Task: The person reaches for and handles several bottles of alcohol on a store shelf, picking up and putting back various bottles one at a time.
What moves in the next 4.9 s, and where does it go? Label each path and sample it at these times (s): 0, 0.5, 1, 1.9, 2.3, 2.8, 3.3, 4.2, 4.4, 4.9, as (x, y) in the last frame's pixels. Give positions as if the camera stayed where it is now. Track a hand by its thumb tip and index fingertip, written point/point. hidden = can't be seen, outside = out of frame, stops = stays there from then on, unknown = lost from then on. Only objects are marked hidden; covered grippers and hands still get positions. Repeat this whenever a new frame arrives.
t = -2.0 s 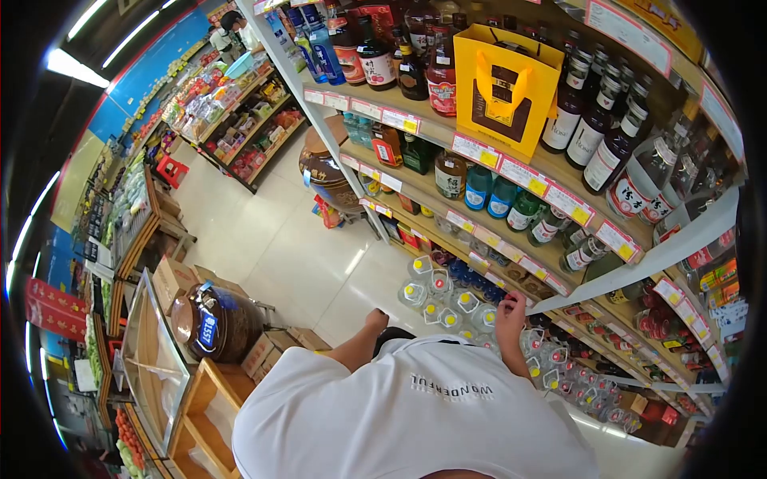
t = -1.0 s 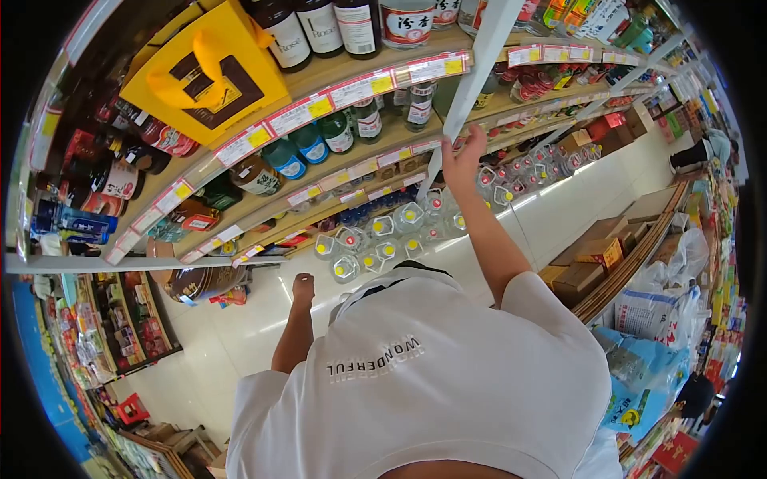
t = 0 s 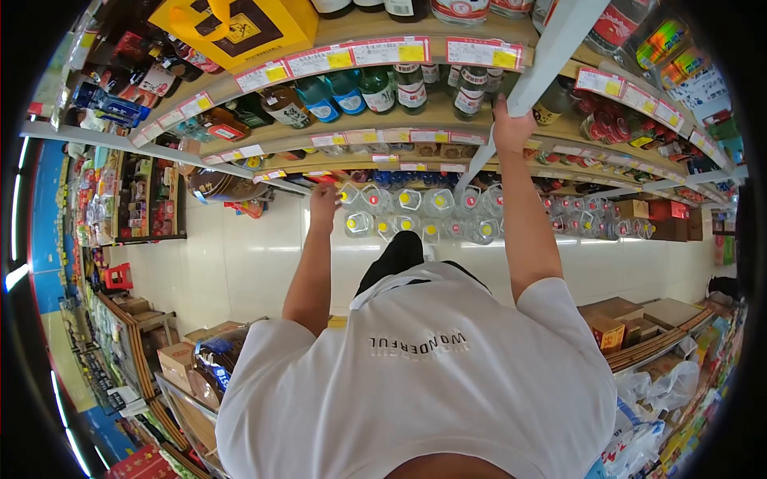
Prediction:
tall clear liquor bottle with gold cap: (470, 93) (470, 93) (470, 93) (474, 81) (464, 115) (395, 163) (301, 180) (232, 205) stops
left hand: (334, 190)/(334, 185) (361, 134)/(354, 126) (450, 114)/(440, 98) (484, 100)/(456, 68) (479, 120)/(455, 93) (416, 183)/(386, 141) (311, 187)/(288, 166) (209, 195)/(222, 183) (210, 191)/(228, 185) (211, 190)/(229, 181)
right hand: (499, 97)/(505, 98) (500, 96)/(509, 97) (500, 96)/(507, 100) (501, 95)/(507, 98) (499, 96)/(506, 97) (501, 98)/(507, 100) (503, 97)/(509, 101) (505, 93)/(532, 99) stops

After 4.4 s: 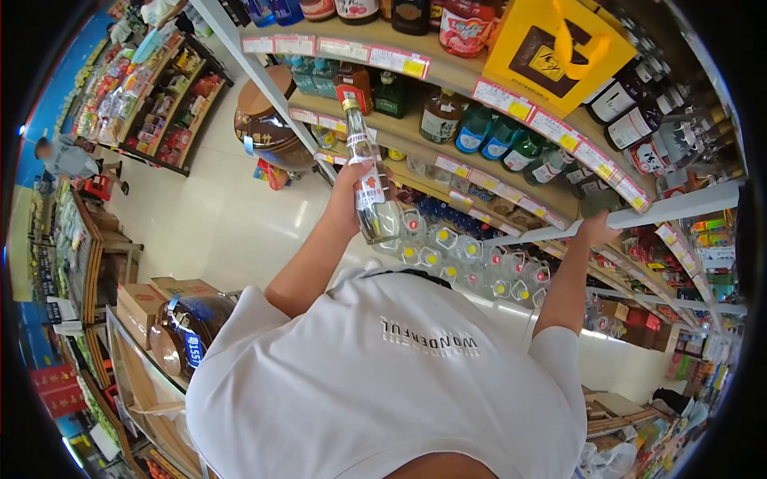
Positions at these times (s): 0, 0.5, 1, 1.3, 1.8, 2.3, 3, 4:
tall clear liquor bottle with gold cap: (369, 183) (360, 180) (361, 184) (364, 185) (371, 192) (374, 202) (440, 232) (588, 209)
left hand: (366, 163)/(384, 168) (356, 160)/(376, 160) (333, 150)/(371, 163) (334, 150)/(374, 163) (359, 161)/(382, 176) (360, 169)/(388, 182) (459, 226)/(459, 219) (605, 207)/(603, 181)

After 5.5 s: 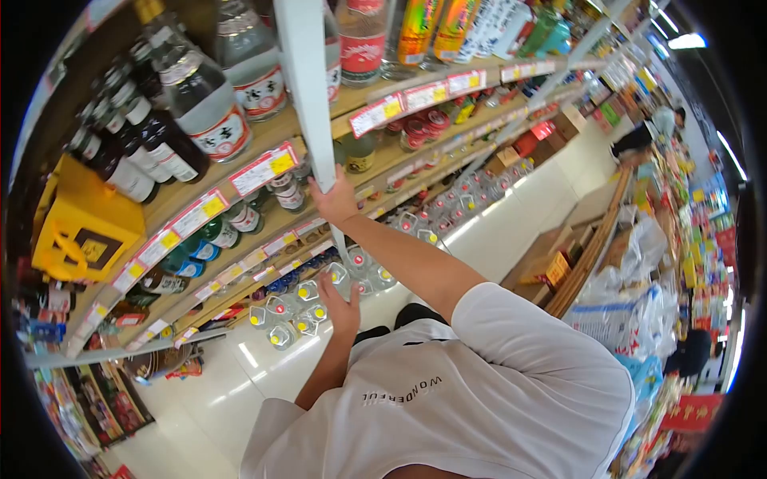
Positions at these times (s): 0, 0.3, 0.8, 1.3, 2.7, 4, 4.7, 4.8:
small liquor cup with red lid and red label: (412, 134) (412, 134) (412, 134) (412, 134) (412, 134) (504, 153) (529, 164) (538, 158)
left hand: (356, 285)/(329, 269) (367, 253)/(345, 241) (429, 227)/(424, 226) (441, 248)/(436, 246) (430, 220)/(421, 220) (520, 154)/(496, 142) (545, 163)/(523, 152) (554, 158)/(533, 148)
right hand: (311, 181)/(324, 174) (321, 194)/(329, 175) (502, 142)/(501, 138) (549, 74)/(549, 75) stops

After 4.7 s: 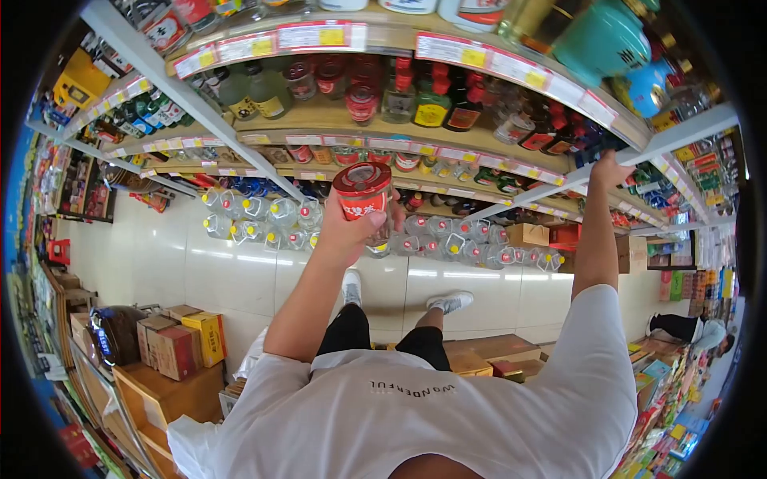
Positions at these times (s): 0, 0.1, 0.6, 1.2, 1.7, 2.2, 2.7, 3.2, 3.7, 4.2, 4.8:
small liquor cup with red lid and red label: (367, 204) (397, 208) (490, 253) (431, 256) (417, 233) (393, 236) (393, 239) (399, 260) (408, 269) (413, 271) (375, 226)
left hand: (381, 217)/(385, 183) (418, 225)/(418, 191) (517, 266)/(499, 230) (445, 260)/(439, 232) (383, 209)/(429, 206) (358, 212)/(398, 210) (357, 218)/(394, 213) (368, 239)/(407, 234) (364, 246)/(415, 238) (370, 246)/(418, 240) (384, 210)/(378, 194)

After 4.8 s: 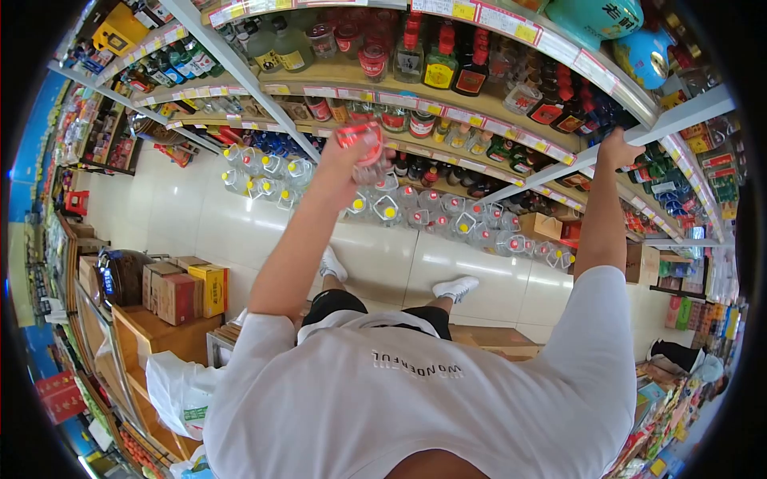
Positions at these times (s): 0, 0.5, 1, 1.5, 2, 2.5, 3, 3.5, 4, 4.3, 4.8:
small liquor cup with red lid and red label: (364, 152) (333, 59) (340, 60) stops
left hand: (371, 134)/(371, 125) (344, 58)/(333, 47) (350, 63)/(337, 45) (346, 65)/(333, 46) (357, 71)/(344, 47) (378, 68)/(373, 49) (351, 33)/(342, 19) (365, 31)/(353, 17) (366, 31)/(353, 19) (386, 24)/(374, 10) (414, 53)/(404, 37)

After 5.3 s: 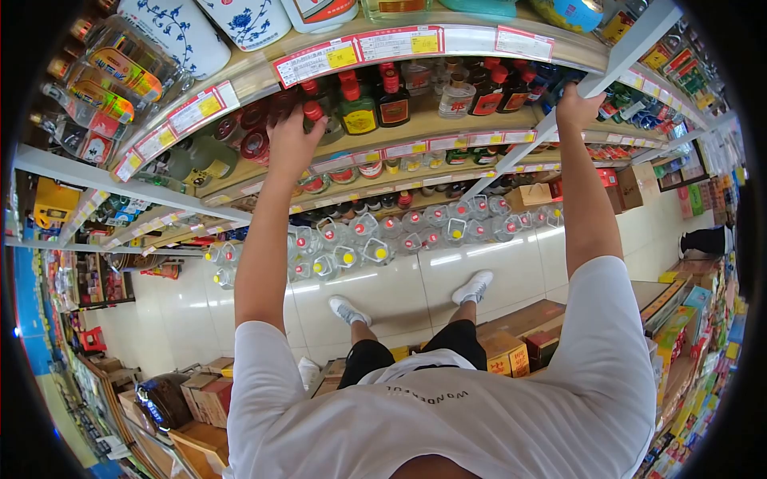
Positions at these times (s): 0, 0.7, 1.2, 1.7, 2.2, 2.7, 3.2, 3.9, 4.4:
flat clear liquor bottle with red cap and white label: (325, 123) (313, 152) (341, 255) (336, 285) (345, 287) (349, 289) (360, 279) (358, 285) (358, 271)
left hand: (325, 119)/(309, 105) (297, 148)/(287, 140) (294, 228)/(299, 224) (294, 266)/(297, 256) (301, 269)/(304, 261) (308, 270)/(311, 261) (323, 252)/(325, 244) (317, 265)/(321, 256) (322, 243)/(326, 234)

